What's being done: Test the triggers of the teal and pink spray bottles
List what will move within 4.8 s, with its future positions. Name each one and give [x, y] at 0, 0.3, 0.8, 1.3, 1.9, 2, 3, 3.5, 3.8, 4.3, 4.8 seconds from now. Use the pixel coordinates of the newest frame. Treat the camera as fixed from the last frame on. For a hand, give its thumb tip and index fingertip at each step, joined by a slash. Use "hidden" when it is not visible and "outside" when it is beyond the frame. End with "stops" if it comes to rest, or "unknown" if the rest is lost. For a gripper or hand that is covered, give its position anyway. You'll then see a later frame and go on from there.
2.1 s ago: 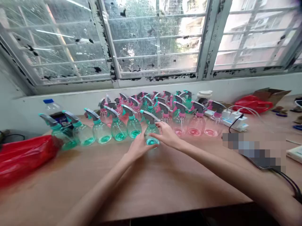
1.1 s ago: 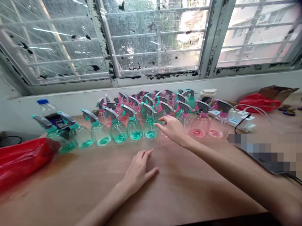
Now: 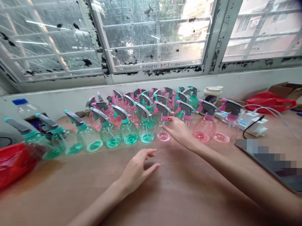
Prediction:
pink spray bottle: [164, 124] [165, 127] [186, 157] [187, 160] [183, 151] stops
left hand: [157, 163]/[156, 153] [159, 158]/[155, 148] [190, 180]/[178, 146] [189, 193]/[181, 154] [170, 185]/[166, 155] [170, 185]/[165, 155] [168, 183]/[164, 157] stops
right hand: [162, 125]/[167, 118] [163, 129]/[168, 122] [188, 169]/[189, 154] [180, 150]/[172, 139] [175, 145]/[170, 141] [175, 144]/[175, 144] [176, 147]/[169, 140] [176, 146]/[171, 140] [175, 146]/[177, 150] [178, 148]/[169, 139] [178, 146]/[172, 145]

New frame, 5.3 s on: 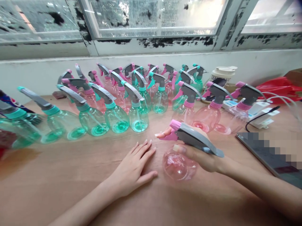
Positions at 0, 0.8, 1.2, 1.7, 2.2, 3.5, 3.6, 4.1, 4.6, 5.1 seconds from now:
pink spray bottle: [181, 152] [182, 152] [181, 153] [181, 153] [183, 153] [184, 142] [184, 140] [184, 139] [186, 140] [185, 142]
right hand: [171, 149]/[161, 142] [172, 146]/[162, 131] [173, 145]/[161, 130] [173, 143]/[162, 130] [170, 141]/[173, 143] [174, 137]/[166, 128] [175, 136]/[167, 124] [173, 135]/[171, 131] [174, 145]/[168, 122] [182, 166]/[183, 124]

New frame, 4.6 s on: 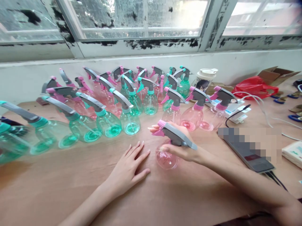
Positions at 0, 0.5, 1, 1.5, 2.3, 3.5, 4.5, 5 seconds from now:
pink spray bottle: [168, 146] [170, 145] [159, 132] [151, 117] [150, 113] stops
pink spray bottle: [173, 110] [173, 110] [173, 110] [173, 110] [172, 112] [172, 164] [174, 142] [174, 144]
left hand: [148, 169]/[150, 151] [148, 169]/[149, 151] [148, 169]/[149, 151] [147, 169]/[150, 152] [146, 168]/[149, 151] [174, 184]/[168, 157] [152, 170]/[151, 148] [152, 169]/[152, 150]
right hand: [159, 150]/[155, 129] [168, 166]/[169, 129] [158, 143]/[162, 128] [149, 124]/[154, 111] [165, 123]/[169, 114] [168, 181]/[177, 163] [172, 136]/[163, 122] [168, 136]/[165, 132]

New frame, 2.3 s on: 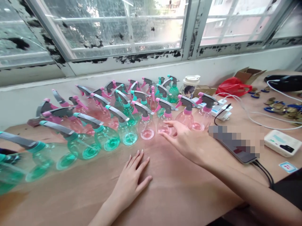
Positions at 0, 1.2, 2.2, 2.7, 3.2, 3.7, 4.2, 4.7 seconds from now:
pink spray bottle: [167, 119] [174, 170] [171, 150] [171, 150] [166, 150] [160, 150] stops
left hand: [149, 176]/[150, 159] [176, 188]/[168, 163] [155, 178]/[151, 156] [154, 176]/[153, 158] [155, 177]/[153, 158] [155, 177]/[154, 160] [155, 177]/[154, 160] [154, 176]/[151, 156]
right hand: [161, 131]/[164, 122] [170, 186]/[177, 168] [169, 143]/[159, 131] [165, 143]/[162, 140] [158, 142]/[164, 146] [152, 148]/[148, 140] [159, 146]/[148, 133] [156, 146]/[150, 141]

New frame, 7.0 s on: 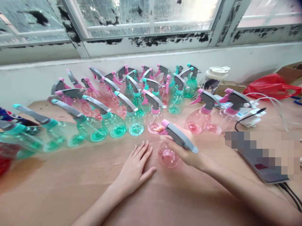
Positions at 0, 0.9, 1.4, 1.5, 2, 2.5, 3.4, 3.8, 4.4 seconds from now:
pink spray bottle: [170, 145] [170, 143] [171, 148] [171, 148] [170, 147] [170, 147] [171, 148] [170, 146] [172, 151]
right hand: [162, 139]/[159, 131] [163, 140]/[157, 132] [161, 141]/[168, 144] [162, 141]/[170, 144] [162, 141]/[164, 141] [162, 142]/[161, 136] [163, 141]/[166, 145] [161, 146]/[157, 134] [168, 164]/[171, 137]

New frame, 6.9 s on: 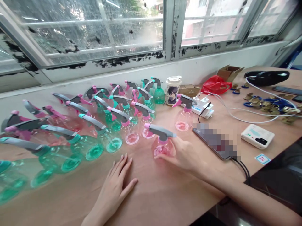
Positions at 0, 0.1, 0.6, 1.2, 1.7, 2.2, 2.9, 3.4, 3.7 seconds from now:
pink spray bottle: [163, 144] [157, 156] [135, 174] [128, 170] [131, 166] [134, 164] stops
left hand: [134, 178]/[133, 158] [137, 182]/[133, 159] [140, 194]/[130, 165] [136, 192]/[130, 160] [133, 186]/[130, 161] [134, 185]/[130, 163] stops
right hand: [157, 155]/[164, 139] [151, 172]/[156, 148] [121, 203]/[132, 169] [123, 167]/[109, 161] [113, 170]/[120, 161] [120, 163]/[115, 152] [121, 165]/[113, 151] [119, 165]/[114, 152] [117, 162]/[122, 158]

